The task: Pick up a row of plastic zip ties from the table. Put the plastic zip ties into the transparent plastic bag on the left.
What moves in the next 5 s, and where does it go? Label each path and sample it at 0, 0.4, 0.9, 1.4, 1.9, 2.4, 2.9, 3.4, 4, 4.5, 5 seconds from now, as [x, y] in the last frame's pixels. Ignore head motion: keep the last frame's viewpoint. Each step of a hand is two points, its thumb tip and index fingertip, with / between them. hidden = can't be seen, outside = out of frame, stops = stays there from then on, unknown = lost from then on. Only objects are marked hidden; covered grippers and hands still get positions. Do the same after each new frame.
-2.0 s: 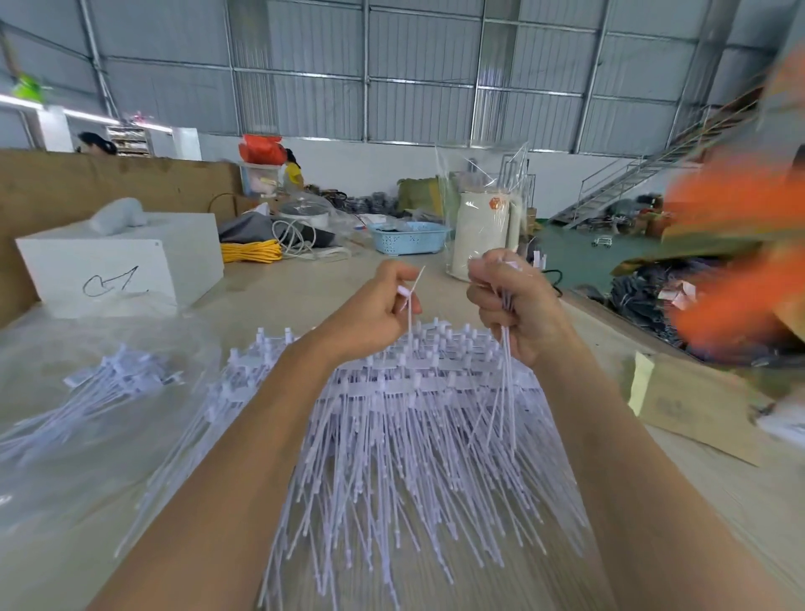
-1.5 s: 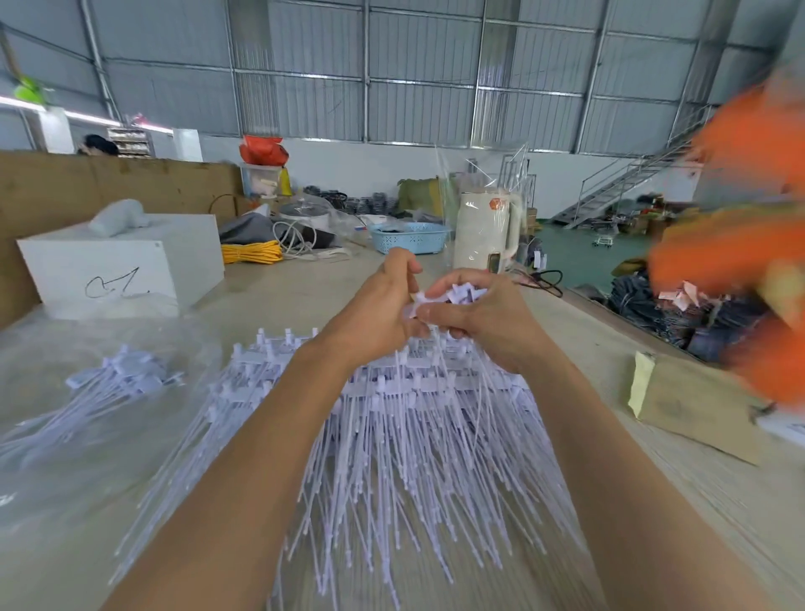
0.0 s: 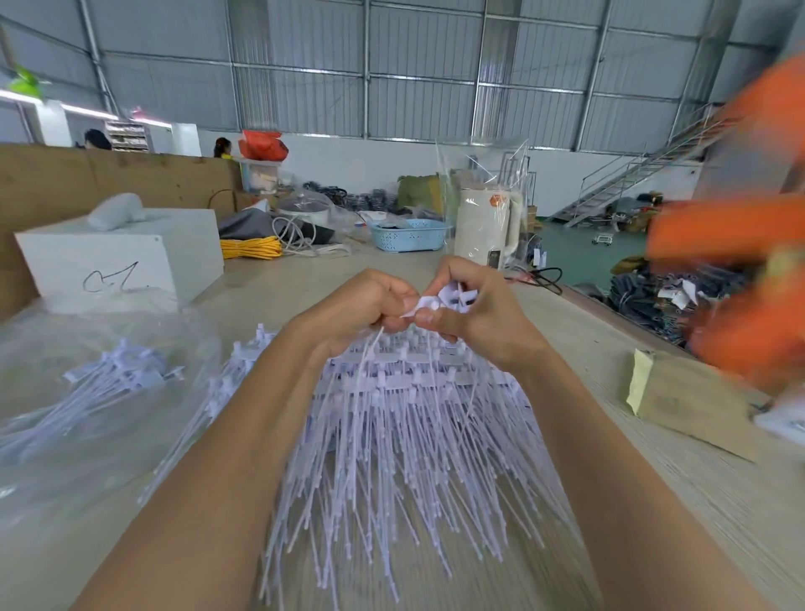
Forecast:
bunch of white plastic zip ties: [443, 302] [473, 281] [508, 304] [455, 289] [463, 300] [535, 322] [570, 302] [481, 305] [394, 211] [89, 349] [130, 349]
transparent plastic bag: [94, 403] [94, 403] [94, 403] [94, 403] [94, 403] [94, 403] [94, 403] [94, 403] [94, 403] [94, 403] [72, 401]
left hand: [407, 310]/[403, 321] [413, 288]/[417, 292] [419, 318]/[429, 271] [432, 304]/[430, 307] [435, 289]/[442, 323] [429, 292]/[415, 319] [446, 348]/[426, 318] [501, 351]/[500, 329] [387, 242]/[390, 274] [43, 357]/[50, 384] [115, 357]/[103, 365]
right hand: [413, 314]/[430, 304] [451, 279]/[466, 271] [467, 281]/[489, 270] [418, 294]/[432, 297] [441, 300]/[449, 301] [515, 269]/[526, 271] [573, 242]/[582, 253] [465, 244]/[477, 250] [365, 172]/[386, 184] [70, 346]/[115, 305] [161, 380]/[164, 366]

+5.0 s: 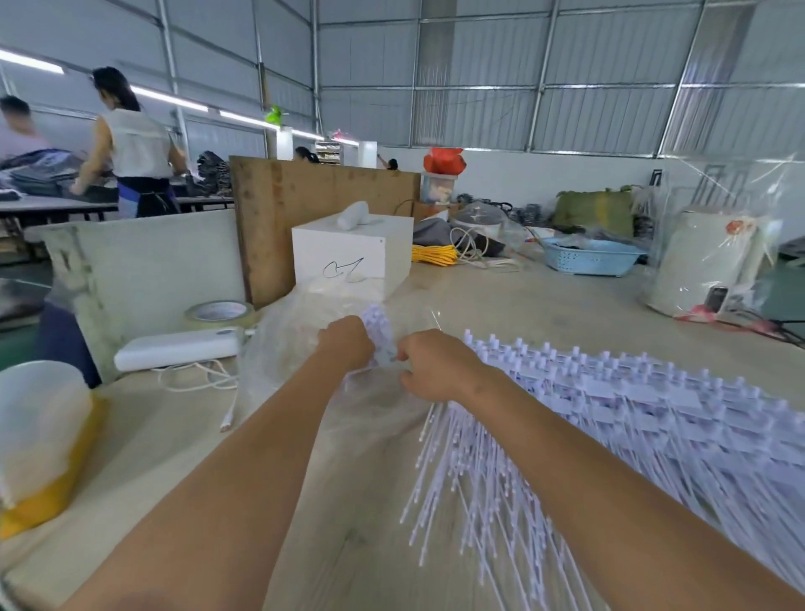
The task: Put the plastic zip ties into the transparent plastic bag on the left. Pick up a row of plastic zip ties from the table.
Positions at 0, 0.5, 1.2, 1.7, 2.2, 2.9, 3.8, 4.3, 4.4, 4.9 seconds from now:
short row of white zip ties: hidden hidden [678, 395] [722, 362] [800, 311] [720, 389] [721, 395] [717, 389] [712, 387] [669, 367]
transparent plastic bag: [333, 365] [335, 368] [379, 379] stops
left hand: [366, 337]/[354, 342] [427, 307]/[407, 289] [667, 406]/[639, 391] [728, 367]/[715, 350] outside/[785, 266] [724, 369]/[685, 375] [710, 364]/[717, 392] [712, 373]/[716, 387] [708, 376]/[714, 388] [659, 356]/[685, 376]
right hand: [407, 366]/[405, 354] [429, 340]/[432, 331] [718, 391]/[711, 402] [759, 359]/[769, 353] outside [750, 361]/[724, 378] [726, 363]/[724, 389] [715, 371]/[724, 390] [714, 371]/[725, 388] outside

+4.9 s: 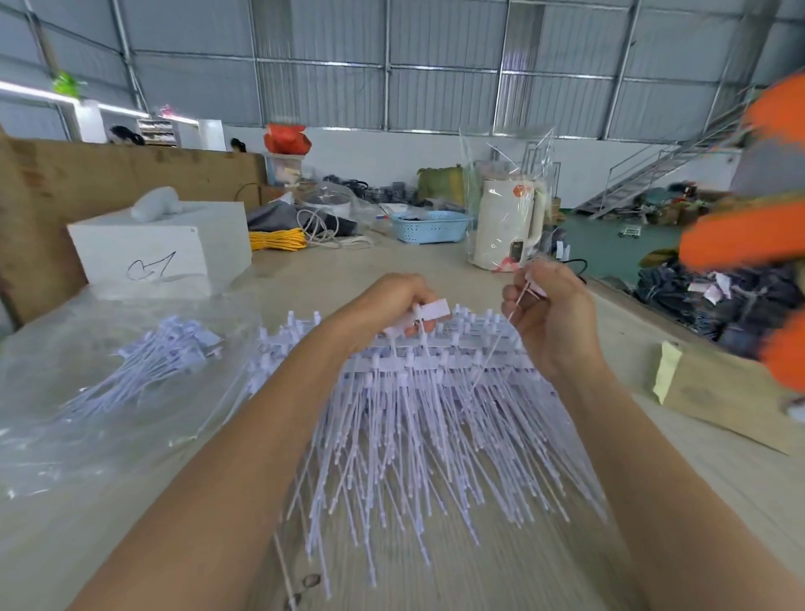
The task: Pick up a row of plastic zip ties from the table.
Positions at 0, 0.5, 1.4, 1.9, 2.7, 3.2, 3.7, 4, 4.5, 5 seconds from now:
short row of white zip ties: [428, 312] [442, 312] [441, 304] [391, 292] [434, 313] [451, 316] [451, 367] [441, 355] [467, 298] [435, 286]
left hand: [424, 305]/[439, 317] [438, 326]/[438, 287] [446, 291]/[450, 303] [427, 261]/[411, 273] [419, 226]/[458, 322] [487, 289]/[477, 325] [467, 405]/[439, 395] [455, 357]/[446, 368] [476, 285]/[494, 320] [446, 314]/[456, 321]
right hand: [528, 265]/[530, 272] [445, 286]/[454, 303] [448, 280]/[448, 300] [552, 276]/[560, 273] [439, 281]/[444, 301] [455, 279]/[456, 306] [564, 263]/[574, 286] [530, 280]/[526, 275] [492, 279]/[462, 265] [442, 254]/[423, 251]

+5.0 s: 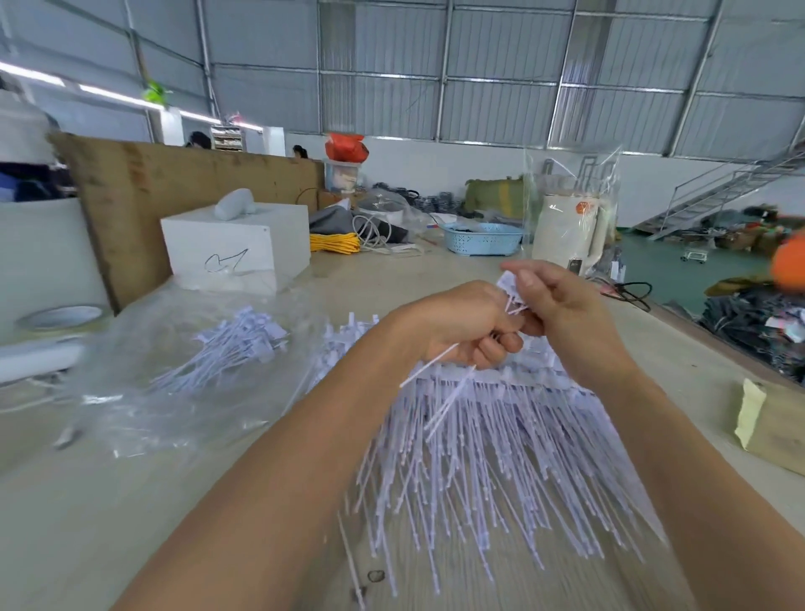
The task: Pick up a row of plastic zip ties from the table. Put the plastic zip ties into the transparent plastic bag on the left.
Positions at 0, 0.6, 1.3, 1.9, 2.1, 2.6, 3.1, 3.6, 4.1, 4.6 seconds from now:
short row of white zip ties: [507, 300] [262, 300] [247, 329] hidden hidden hidden hidden hidden hidden hidden
long row of white zip ties: hidden hidden hidden hidden [421, 359] [482, 365] [461, 309] [449, 357] [446, 361] [448, 198]
transparent plastic bag: [201, 365] [201, 365] [201, 361] [222, 360] stops
left hand: [516, 328]/[528, 337] [244, 320]/[245, 347] [238, 345]/[220, 330] [278, 291]/[267, 275] [404, 279]/[392, 271] [532, 358]/[512, 356] [551, 307]/[545, 311] [536, 338]/[530, 340] [581, 351]/[565, 335] [565, 192]/[533, 189]
right hand: [517, 269]/[498, 264] [268, 276]/[260, 273] [278, 368]/[279, 369] [306, 331]/[309, 323] [463, 315]/[461, 317] [587, 360]/[585, 354] [594, 356]/[603, 324] [580, 369]/[580, 349] [588, 352]/[591, 318] [604, 318]/[590, 314]

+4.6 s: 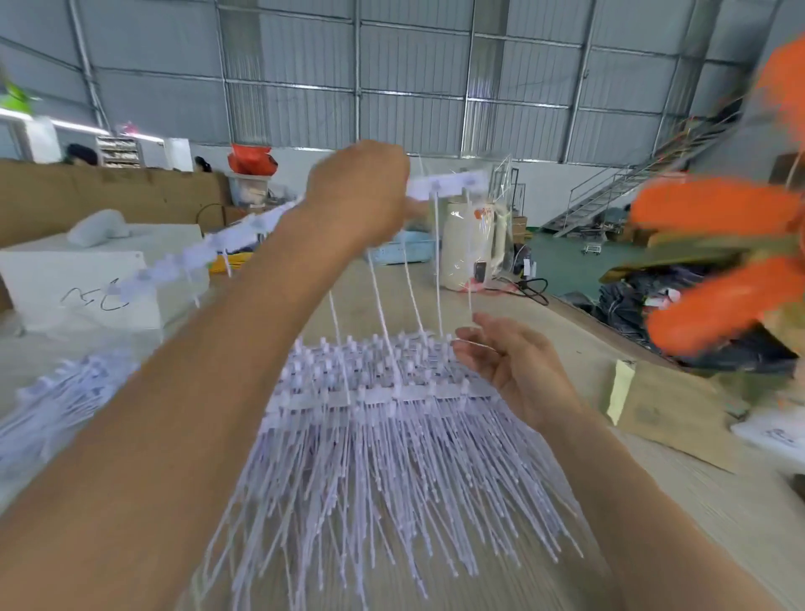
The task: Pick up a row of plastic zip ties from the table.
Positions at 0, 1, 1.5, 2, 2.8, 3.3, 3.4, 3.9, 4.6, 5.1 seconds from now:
long row of white zip ties: [302, 214] [316, 269] [302, 362] [340, 363] [336, 368] [334, 377] [334, 377] [328, 371] [328, 365] [324, 376]
left hand: [424, 203]/[395, 201] [252, 192]/[252, 210] unknown
right hand: [480, 322]/[469, 319] [467, 342]/[451, 332] [489, 369]/[483, 359] [483, 348]/[481, 349] [476, 346]/[477, 360] [478, 339]/[475, 348] [496, 337]/[490, 342] [474, 326]/[469, 330] [446, 342]/[446, 350] [445, 342]/[447, 353]

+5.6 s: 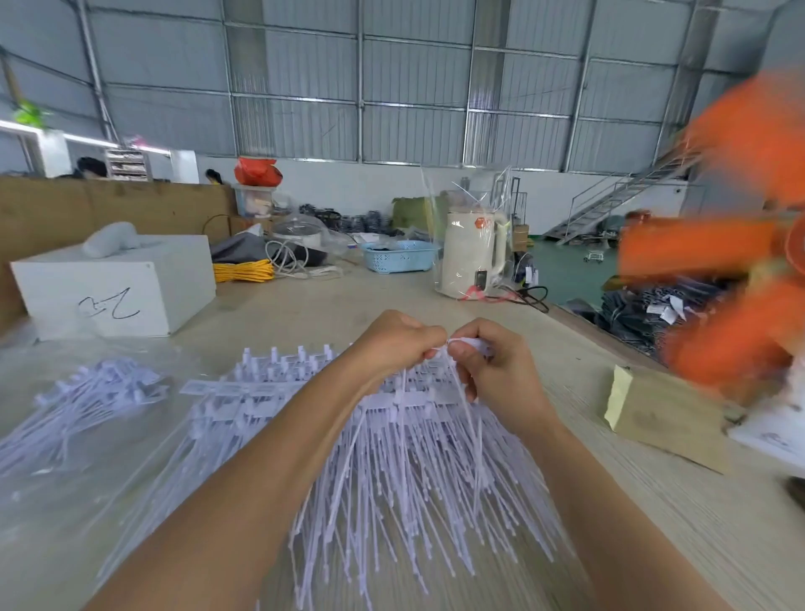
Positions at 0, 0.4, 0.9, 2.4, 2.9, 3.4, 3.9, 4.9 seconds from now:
long row of white zip ties: [324, 384] [304, 384] [291, 389] [274, 388] [288, 373] [287, 369] [284, 384] [240, 315]
left hand: [442, 341]/[430, 356] [413, 361]/[428, 367] [414, 381]/[405, 341] [376, 377]/[397, 369] [391, 376]/[390, 349] [384, 351]/[373, 373] [382, 346]/[365, 367] [379, 296]/[360, 313]
right hand: [452, 341]/[451, 351] [467, 327]/[469, 331] [400, 352]/[407, 357] [475, 275]/[478, 285] [393, 348]/[403, 358] [390, 357]/[391, 357] [392, 352]/[396, 355] [447, 294]/[448, 300]

